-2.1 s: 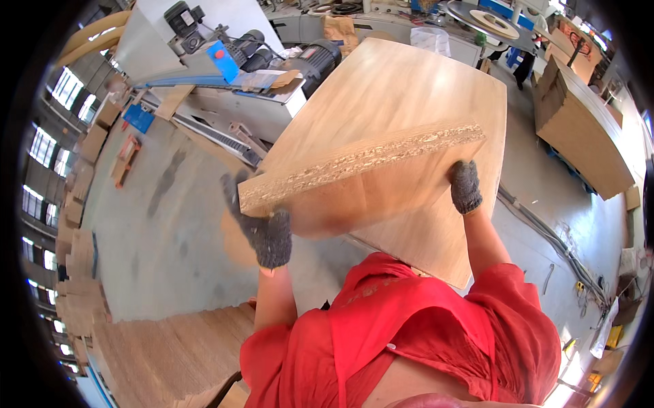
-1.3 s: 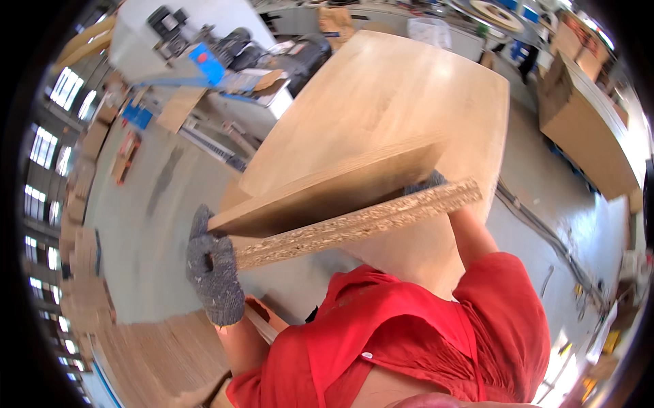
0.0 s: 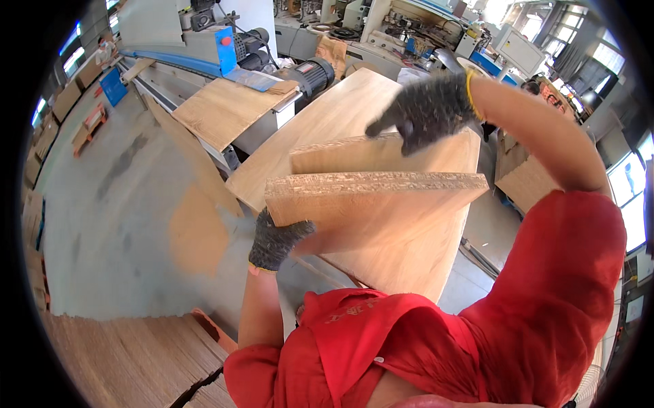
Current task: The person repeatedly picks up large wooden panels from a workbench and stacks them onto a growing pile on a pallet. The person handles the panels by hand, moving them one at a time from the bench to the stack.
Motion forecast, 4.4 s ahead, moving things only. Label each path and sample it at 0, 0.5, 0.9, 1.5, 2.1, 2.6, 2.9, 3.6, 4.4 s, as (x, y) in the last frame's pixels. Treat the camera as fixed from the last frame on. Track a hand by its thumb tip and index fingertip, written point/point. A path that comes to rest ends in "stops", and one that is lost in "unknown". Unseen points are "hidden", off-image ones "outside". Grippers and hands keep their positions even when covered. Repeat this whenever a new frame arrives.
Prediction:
bundle of wooden panels: (373, 199) (368, 194) (357, 220) (343, 200) (174, 311) hidden hidden hidden hidden
left hand: (311, 228)/(296, 196) (311, 222)/(293, 201) (265, 238)/(254, 226) (295, 247)/(288, 244) (143, 375)/(140, 361) unknown
right hand: (408, 157)/(368, 136) (481, 144)/(454, 131) (429, 221)/(433, 205) (416, 211)/(414, 213) (247, 232)/(225, 243) unknown

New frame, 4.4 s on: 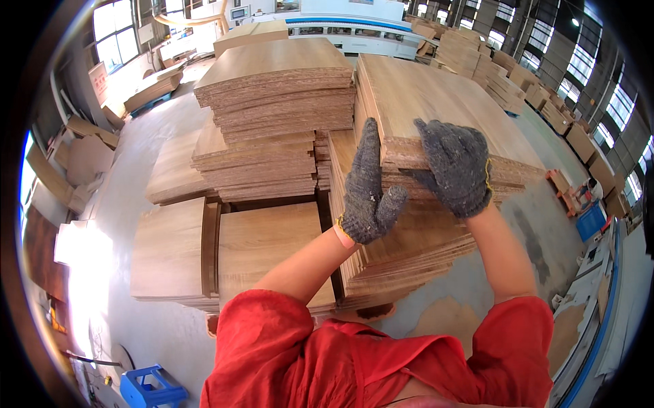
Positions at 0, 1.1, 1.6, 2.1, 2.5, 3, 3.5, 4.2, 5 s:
bundle of wooden panels: (439, 112) (441, 127) (423, 142) (423, 142) (423, 142) (423, 142) (423, 142) hidden hidden
oak-grain wooden panel: (439, 102) (433, 98) (394, 80) (321, 79) (323, 84) (323, 84) (323, 84) hidden hidden
left hand: (407, 188)/(374, 128) (397, 114)/(377, 110) (331, 66)/(337, 64) (226, 106)/(235, 97) (257, 207)/(272, 198) (279, 224)/(277, 195) (361, 267)/(375, 236) outside (438, 407)/(436, 403)
right hand: (414, 167)/(417, 122) (517, 137)/(509, 120) (475, 123)/(478, 105) (415, 101)/(402, 92) (437, 82)/(423, 59) (456, 325)/(457, 308) outside/(427, 405) outside outside

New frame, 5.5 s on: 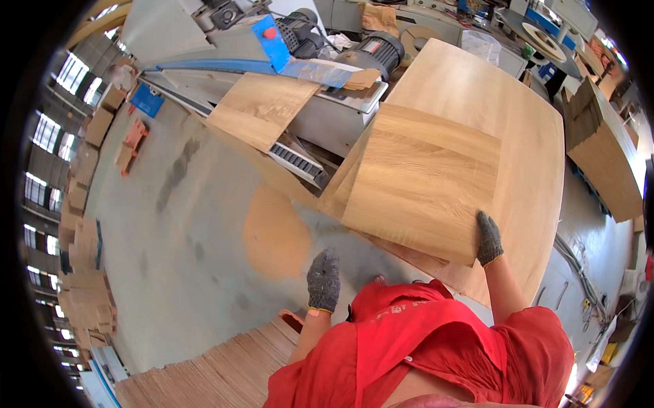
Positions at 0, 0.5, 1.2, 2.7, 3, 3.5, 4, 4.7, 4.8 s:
oak-grain wooden panel: (424, 184) (415, 187) hidden hidden (403, 184) (408, 184) hidden hidden hidden
oak-grain wooden panel: (264, 107) (264, 107) (402, 173) (425, 266) (436, 266) (447, 279) (561, 289) (505, 217) (508, 210)
left hand: (331, 260)/(332, 252) (311, 282)/(313, 277) (358, 276)/(340, 269) (380, 275)/(375, 272) (364, 266)/(361, 268) (358, 270)/(355, 265) (447, 267)/(409, 216) (399, 222)/(397, 207) (412, 228)/(403, 215)
right hand: (481, 213)/(472, 213) (430, 164)/(444, 145) (464, 192)/(453, 193) (475, 231)/(480, 212) (460, 213)/(461, 197) (470, 227)/(468, 220) (550, 208)/(549, 189) (512, 212)/(511, 215) (508, 206)/(509, 202)

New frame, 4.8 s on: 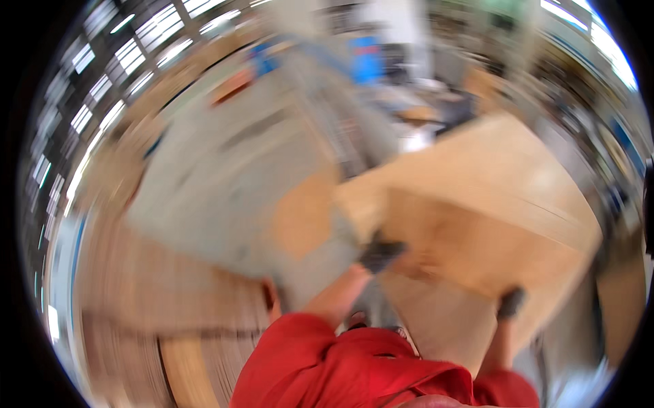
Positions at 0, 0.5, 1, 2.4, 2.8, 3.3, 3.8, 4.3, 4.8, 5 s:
oak-grain wooden panel: (475, 245) (307, 289) (81, 319) (77, 317) (82, 321) (74, 309) (75, 322) (77, 331) hidden hidden
left hand: (397, 242)/(398, 230) (262, 313)/(255, 305) (72, 333)/(72, 320) unknown
right hand: (503, 286)/(506, 284) (411, 261)/(407, 256) (96, 220)/(96, 226) (74, 268)/(71, 270) (75, 257)/(76, 263) (73, 247)/(74, 250) (79, 264)/(70, 264) (135, 345)/(124, 346) (210, 404)/(213, 400) outside

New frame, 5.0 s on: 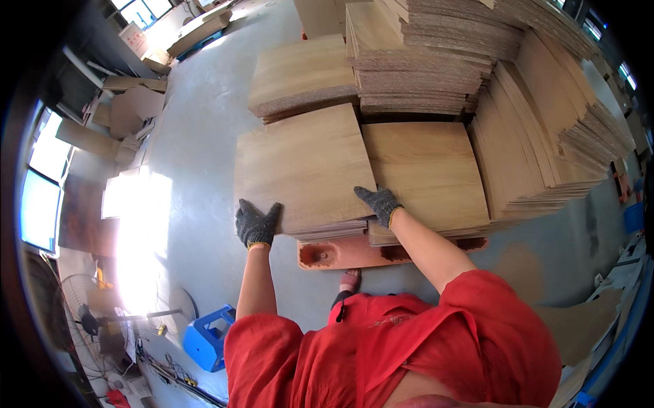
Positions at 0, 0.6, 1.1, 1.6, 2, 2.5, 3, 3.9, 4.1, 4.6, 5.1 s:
oak-grain wooden panel: (305, 170) (406, 192) (425, 180) (421, 179) (417, 183) (423, 182) stops
oak-grain wooden panel: hidden (290, 174) (290, 174) (301, 176) (310, 181) (319, 162) hidden hidden hidden hidden hidden
left hand: (277, 205)/(243, 202) (383, 237)/(359, 209) (395, 216)/(380, 194) (254, 168)/(231, 167) (259, 171)/(256, 172) (311, 174)/(298, 149) (370, 211)/(368, 185) (394, 306)/(397, 291) (402, 310)/(406, 297) (468, 350)/(473, 341) (470, 339)/(470, 331)
right hand: (356, 197)/(359, 185) (474, 221)/(498, 215) (471, 214)/(471, 217) (475, 221)/(503, 213) (471, 177)/(493, 177) (430, 213)/(446, 198) (449, 375)/(457, 375) (546, 398)/(540, 401) outside outside outside

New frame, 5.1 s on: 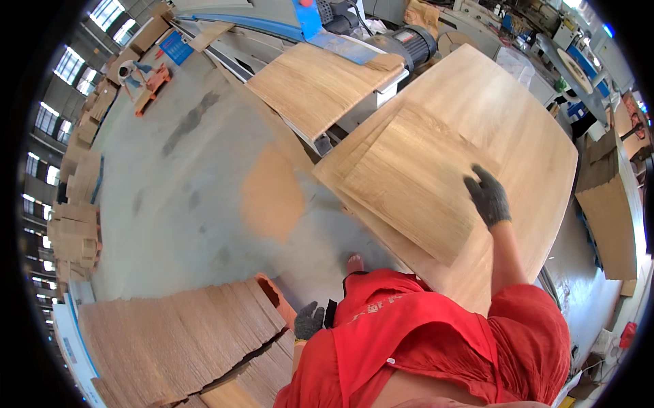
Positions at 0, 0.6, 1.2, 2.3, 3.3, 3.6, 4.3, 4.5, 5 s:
oak-grain wooden panel: (317, 87) (331, 102) (423, 180) (412, 148) (412, 148) hidden hidden hidden hidden
oak-grain wooden panel: (209, 35) (209, 35) (209, 35) (209, 35) (340, 131) (421, 185) (435, 199) (449, 193) (446, 231)
left hand: (318, 307)/(314, 302) (289, 297)/(286, 294) (321, 262)/(315, 256) (321, 301)/(316, 298) (301, 307)/(299, 305) (315, 282)/(312, 278) (336, 177)/(323, 164) (359, 163)/(342, 154) (342, 250)/(333, 249)
right hand: (469, 180)/(476, 171) (380, 118)/(377, 125) (480, 211)/(473, 214) (490, 124)/(487, 120) (404, 148)/(395, 149) (471, 207)/(469, 206) (456, 205)/(475, 204) (455, 205)/(477, 205) (453, 239)/(468, 222)

